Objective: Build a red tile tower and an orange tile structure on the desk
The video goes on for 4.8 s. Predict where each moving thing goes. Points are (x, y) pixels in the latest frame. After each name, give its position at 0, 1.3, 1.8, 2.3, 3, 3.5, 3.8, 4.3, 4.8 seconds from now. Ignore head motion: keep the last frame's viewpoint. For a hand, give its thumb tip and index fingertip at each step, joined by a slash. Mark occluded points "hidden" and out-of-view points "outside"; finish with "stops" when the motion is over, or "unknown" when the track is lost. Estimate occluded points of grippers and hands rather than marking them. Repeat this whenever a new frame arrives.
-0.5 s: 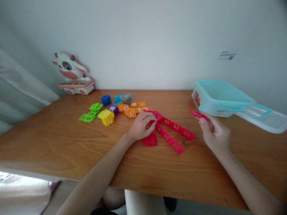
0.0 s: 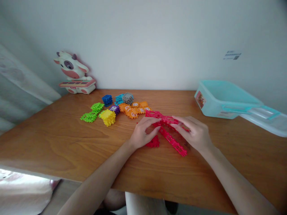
red square tile: (170, 121) (160, 121) (161, 122) (161, 123) (165, 129) (168, 125) (179, 119) (167, 127) (177, 120)
left hand: (159, 128)/(162, 120) (152, 123)/(158, 120) (154, 125)/(160, 122) (154, 125)/(160, 122) (157, 128)/(163, 124) (157, 127)/(163, 122) (157, 128)/(162, 122) (162, 132)/(166, 121) (155, 125)/(159, 117)
right hand: (174, 125)/(170, 118) (176, 127)/(178, 117) (180, 129)/(178, 129) (177, 131)/(175, 131) (167, 136)/(167, 127) (172, 131)/(172, 123) (181, 126)/(182, 118) (171, 134)/(169, 124) (176, 126)/(176, 120)

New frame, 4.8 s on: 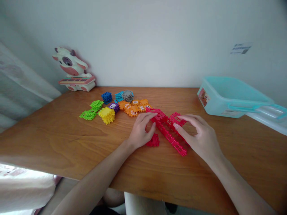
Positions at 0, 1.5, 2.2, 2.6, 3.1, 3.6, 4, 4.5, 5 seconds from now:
red tile tower: (168, 128) (170, 128) (168, 128) (168, 128) (164, 126) (163, 126) stops
red square tile: (178, 119) (186, 115) (177, 119) (178, 119) (165, 122) stops
left hand: (154, 124)/(159, 115) (157, 129)/(162, 124) (155, 127)/(160, 119) (155, 127)/(160, 118) (155, 128)/(161, 119) (155, 129)/(161, 120) stops
right hand: (177, 125)/(177, 118) (185, 120)/(187, 115) (177, 125)/(179, 120) (177, 124)/(180, 120) (163, 124)/(166, 122) (164, 126)/(163, 120) (165, 126)/(162, 121) stops

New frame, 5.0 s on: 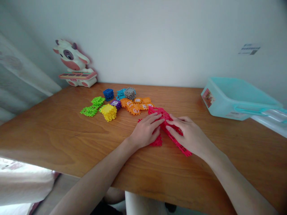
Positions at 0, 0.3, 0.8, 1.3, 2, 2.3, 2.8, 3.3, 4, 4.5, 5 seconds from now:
red tile tower: (166, 124) (167, 126) (167, 126) (170, 127) (172, 127) (172, 125) (175, 125) (166, 119) (171, 125) (169, 127) (172, 126)
left hand: (158, 128)/(166, 121) (158, 129)/(166, 121) (157, 129)/(166, 122) (158, 129)/(166, 122) (158, 128)/(166, 121) (157, 125)/(163, 119) (156, 124)/(161, 119) (152, 120)/(156, 116) (155, 125)/(162, 120) (154, 123)/(160, 118) (157, 125)/(161, 119)
right hand: (169, 127)/(165, 122) (171, 131)/(167, 122) (171, 134)/(167, 126) (176, 130)/(173, 120) (185, 123)/(181, 117) (194, 137)/(194, 130) (214, 178)/(216, 163) (164, 124)/(167, 116) (169, 117)/(167, 119) (165, 122)/(166, 116) (175, 126)/(171, 119)

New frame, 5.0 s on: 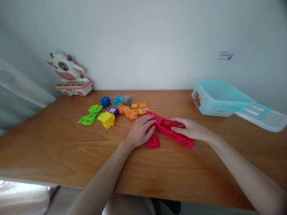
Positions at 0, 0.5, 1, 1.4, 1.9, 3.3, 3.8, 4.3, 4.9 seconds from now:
red tile tower: (168, 128) (166, 126) (166, 126) (159, 121) (159, 121) (171, 127) (170, 126) (169, 126) (167, 125)
red window tile: hidden hidden hidden hidden (152, 141) (189, 117) (181, 125) (174, 126) (169, 123)
left hand: (154, 128)/(157, 121) (153, 126)/(155, 117) (152, 126)/(156, 117) (143, 121)/(147, 116) (149, 125)/(154, 121) (167, 140)/(172, 128) (167, 140)/(170, 131) (164, 137)/(168, 127) (165, 139)/(170, 127)
right hand: (170, 127)/(167, 121) (176, 127)/(173, 130) (174, 126)/(172, 129) (162, 139)/(159, 136) (155, 148)/(152, 148) (188, 122)/(188, 113) (181, 128)/(180, 121) (177, 131)/(175, 124) (174, 131)/(171, 125)

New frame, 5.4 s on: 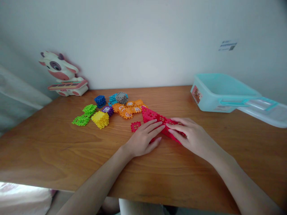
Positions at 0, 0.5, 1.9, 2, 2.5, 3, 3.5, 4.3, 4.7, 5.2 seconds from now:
right hand: (173, 129)/(165, 125) (172, 130)/(165, 126) (173, 133)/(165, 130) (172, 134)/(166, 128) (175, 134)/(168, 130) (171, 135)/(165, 125) (171, 132)/(166, 122) (176, 122)/(174, 121) (170, 128)/(170, 116) (175, 119)/(171, 122)

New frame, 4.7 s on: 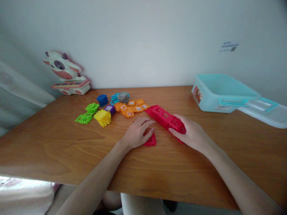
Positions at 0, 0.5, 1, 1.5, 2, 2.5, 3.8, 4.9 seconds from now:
red tile tower: (166, 119) (166, 122) (163, 122) (163, 120) (164, 118) stops
red window tile: hidden hidden hidden hidden (150, 139) (150, 138) (178, 123) (168, 131)
left hand: (152, 129)/(155, 123) (154, 131)/(156, 124) (159, 136)/(164, 125) (159, 139)/(161, 121) (153, 138)/(153, 122) (153, 146)/(154, 134) (165, 142)/(161, 125) (165, 141)/(164, 125)
right hand: (171, 127)/(171, 115) (176, 118)/(172, 121) (171, 129)/(167, 123) (168, 127)/(167, 121) (170, 128)/(168, 119) (160, 138)/(159, 128) (175, 129)/(175, 118) (172, 140)/(169, 121)

